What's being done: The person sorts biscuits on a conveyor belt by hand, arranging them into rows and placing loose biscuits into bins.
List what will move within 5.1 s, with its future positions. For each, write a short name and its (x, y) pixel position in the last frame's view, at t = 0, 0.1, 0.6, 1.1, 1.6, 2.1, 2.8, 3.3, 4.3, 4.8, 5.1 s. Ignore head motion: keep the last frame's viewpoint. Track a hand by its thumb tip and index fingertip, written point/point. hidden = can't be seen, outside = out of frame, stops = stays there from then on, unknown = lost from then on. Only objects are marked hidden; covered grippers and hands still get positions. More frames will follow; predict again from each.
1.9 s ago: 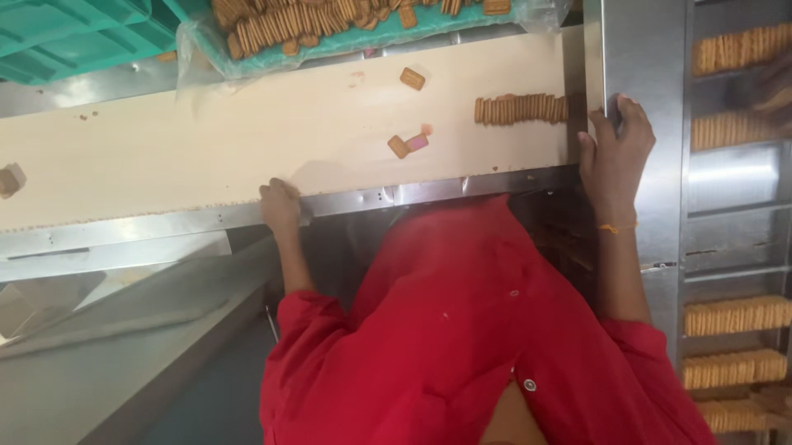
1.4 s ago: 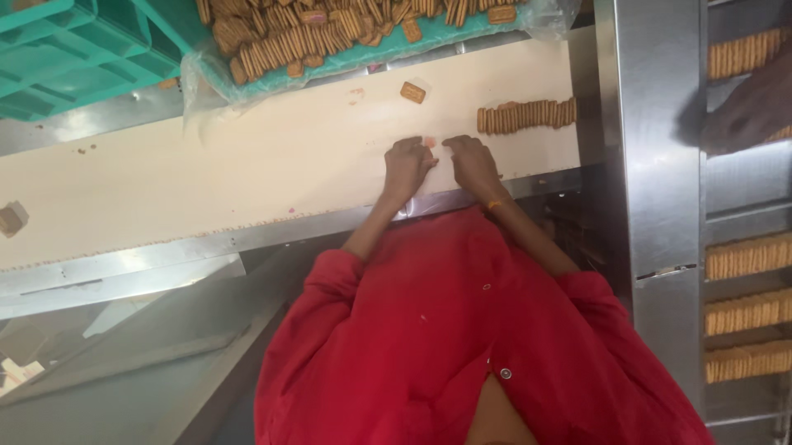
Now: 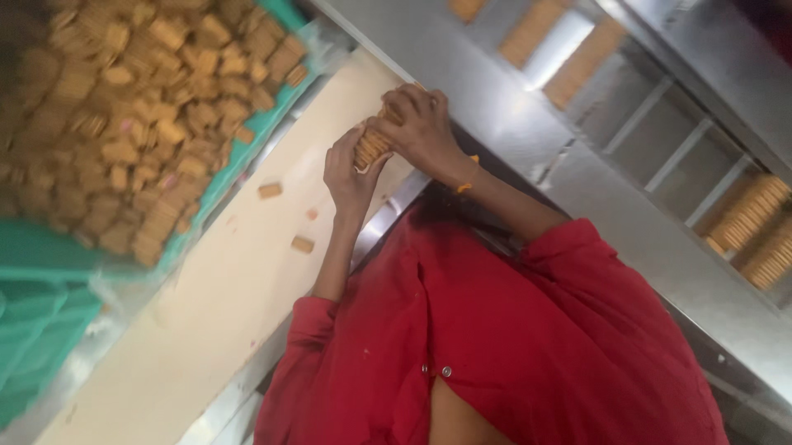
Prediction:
single rectangular biscuit: (270, 190) (270, 190) (270, 190) (270, 190) (270, 190) (270, 190) (270, 190) (207, 252) hidden hidden hidden
stack of sandwich biscuits: (375, 142) (414, 121) (422, 144) (290, 235) (323, 93) outside hidden hidden hidden hidden hidden
stack of sandwich biscuits: hidden hidden (383, 119) (383, 119) (383, 119) (383, 119) (383, 119) (383, 119) (332, 193) (527, 100) (601, 162)
left hand: (389, 156)/(361, 130) (428, 139)/(404, 107) (434, 159)/(414, 127) (295, 237)/(269, 231) (326, 118)/(292, 90) outside (283, 272)/(272, 265) (246, 241)/(233, 234) (343, 209)/(323, 193) (515, 120)/(533, 78) (592, 180)/(608, 149)
right hand: (386, 143)/(373, 123) (424, 127)/(414, 104) (437, 154)/(426, 121) (353, 140)/(352, 131) (350, 112)/(337, 75) outside (377, 180)/(358, 172) (362, 233)/(351, 229) (348, 195)/(336, 183) (533, 120)/(551, 80) (610, 177)/(613, 147)

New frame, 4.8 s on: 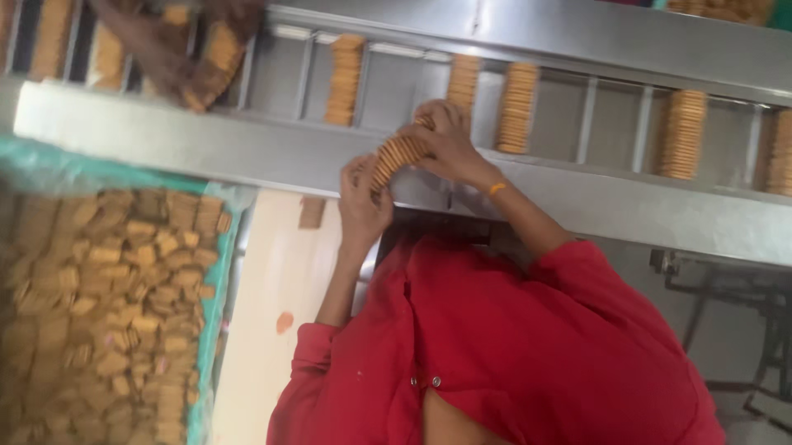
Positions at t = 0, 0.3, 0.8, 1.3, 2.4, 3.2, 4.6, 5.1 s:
stack of sandwich biscuits: (398, 155) (495, 164) (480, 98) hidden hidden hidden hidden hidden
stack of sandwich biscuits: (312, 213) (312, 213) (312, 213) (311, 220) (301, 147) hidden hidden hidden
stack of sandwich biscuits: hidden hidden hidden hidden hidden (319, 199) (319, 199) (307, 288)
left hand: (386, 185)/(373, 152) (484, 192)/(478, 162) (417, 177)/(411, 174) (313, 251)/(283, 241) (297, 185)/(264, 168) (261, 309)/(231, 315) (205, 401)/(168, 421) (308, 303)/(281, 294)
right hand: (412, 168)/(402, 134) (507, 173)/(496, 147) (563, 63)/(538, 64) (332, 247)/(316, 239) (315, 157)/(288, 136) (262, 179)/(240, 182) (219, 346)/(192, 342) (299, 302)/(292, 280)

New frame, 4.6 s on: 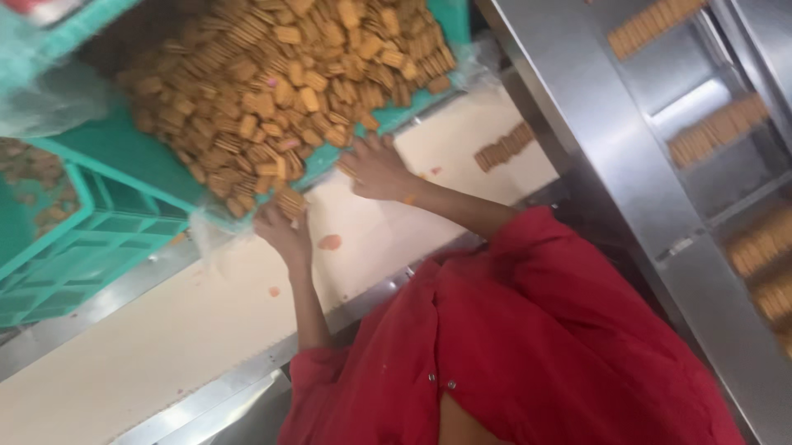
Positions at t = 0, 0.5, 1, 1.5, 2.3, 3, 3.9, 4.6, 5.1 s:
stack of sandwich biscuits: (504, 147) (437, 202) (585, 109) (621, 27) hidden hidden hidden hidden hidden
stack of sandwich biscuits: hidden hidden hidden (531, 153) (470, 172) (445, 211) (721, 337) outside hidden
left hand: (312, 211)/(279, 199) (447, 217)/(437, 191) (626, 138)/(638, 84) (606, 62)/(605, 32) (442, 189)/(441, 171) (453, 228)/(448, 201) (728, 348)/(756, 343) outside (509, 204)/(519, 191)
right hand: (359, 182)/(344, 158) (452, 213)/(458, 189) (616, 142)/(623, 95) (702, 66)/(710, 22) (513, 157)/(502, 145) (466, 211)/(457, 201) (777, 332)/(763, 326) outside (744, 220)/(739, 215)

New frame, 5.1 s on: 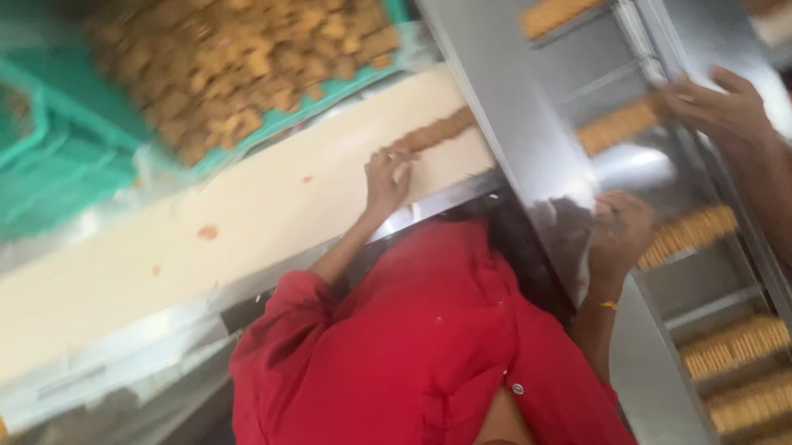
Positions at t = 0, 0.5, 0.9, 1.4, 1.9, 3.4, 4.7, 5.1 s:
stack of sandwich biscuits: (436, 132) (436, 132) (436, 132) (404, 147) (369, 163) (573, 228) hidden hidden
left hand: (405, 170)/(413, 158) (288, 100)/(262, 97) (299, 101)/(265, 97) (350, 154)/(346, 142) (368, 197)/(345, 156) (554, 237)/(581, 204) (462, 160)/(466, 132) (239, 122)/(224, 116)
right hand: (600, 200)/(601, 197) (421, 187)/(418, 169) (380, 192)/(375, 175) (423, 149)/(417, 126) (383, 176)/(366, 141) (572, 254)/(609, 232) (537, 184)/(535, 171) (501, 129)/(499, 122)

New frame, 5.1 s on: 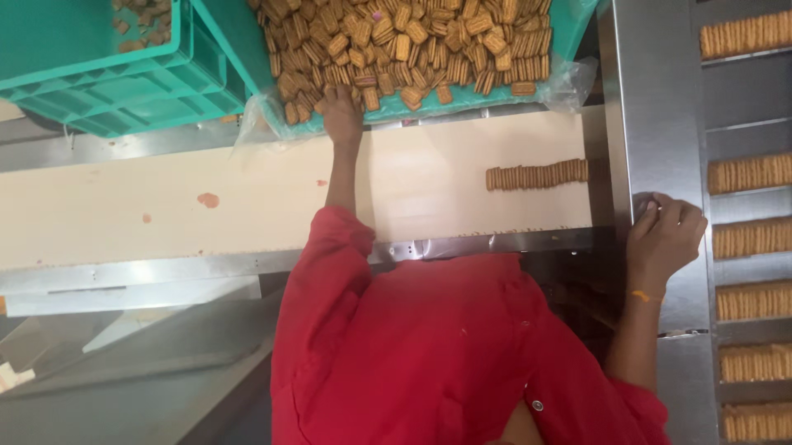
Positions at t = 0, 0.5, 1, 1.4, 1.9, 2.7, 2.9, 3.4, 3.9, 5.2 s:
stack of sandwich biscuits: (535, 176) (535, 176) (498, 181) (451, 184) (464, 179) (660, 356) (672, 352) (760, 300) hidden hidden
stack of sandwich biscuits: hidden hidden hidden (552, 177) (552, 177) (552, 177) (552, 177) (552, 177) (552, 177) (496, 177)
left hand: (358, 102)/(347, 93) (355, 97)/(350, 95) (470, 202)/(471, 171) (450, 199)/(454, 171) (439, 202)/(443, 176) (663, 367)/(708, 362) (676, 364)/(735, 364) (711, 333)/(734, 315) (500, 183)/(512, 169) (415, 138)/(409, 135)
right hand: (654, 212)/(655, 205) (648, 191)/(642, 185) (529, 183)/(527, 171) (456, 193)/(460, 173) (496, 185)/(500, 171) (656, 373)/(708, 366) (676, 371)/(719, 354) outside (617, 272)/(629, 246) (524, 189)/(525, 159)

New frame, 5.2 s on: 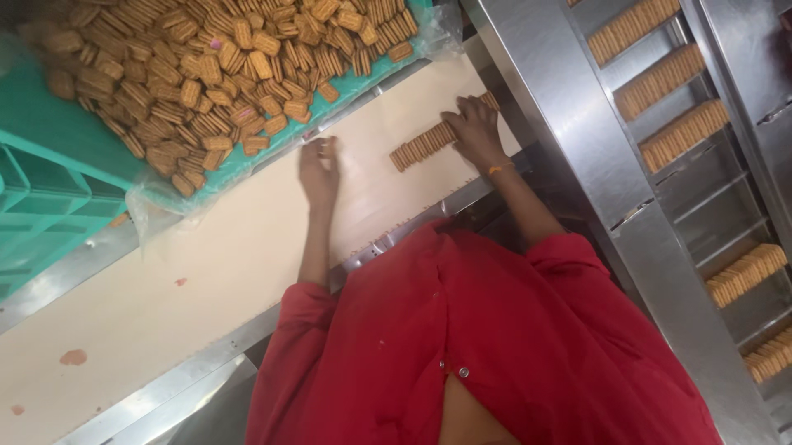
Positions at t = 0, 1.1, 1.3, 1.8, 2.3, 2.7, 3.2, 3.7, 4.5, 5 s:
stack of sandwich biscuits: (427, 145) (664, 201) (676, 240) (709, 150) hidden hidden hidden hidden hidden hidden
stack of sandwich biscuits: hidden (455, 123) (455, 123) (455, 123) (455, 123) (455, 123) (455, 123) (429, 144) (462, 167) (643, 75)
left hand: (333, 144)/(325, 144) (624, 207)/(667, 190) (639, 246)/(664, 236) (645, 176)/(644, 169) (379, 135)/(369, 117) (206, 173)/(182, 170) (185, 162)/(165, 166) (410, 175)/(387, 148) (468, 182)/(458, 152) (625, 103)/(646, 69)
right hand: (457, 143)/(445, 115) (648, 213)/(680, 188) (671, 252)/(678, 221) (755, 170)/(765, 136) (590, 151)/(579, 141) (496, 153)/(483, 137) (480, 148)/(476, 131) (456, 126)/(449, 120) (487, 165)/(479, 151) (665, 86)/(666, 53)

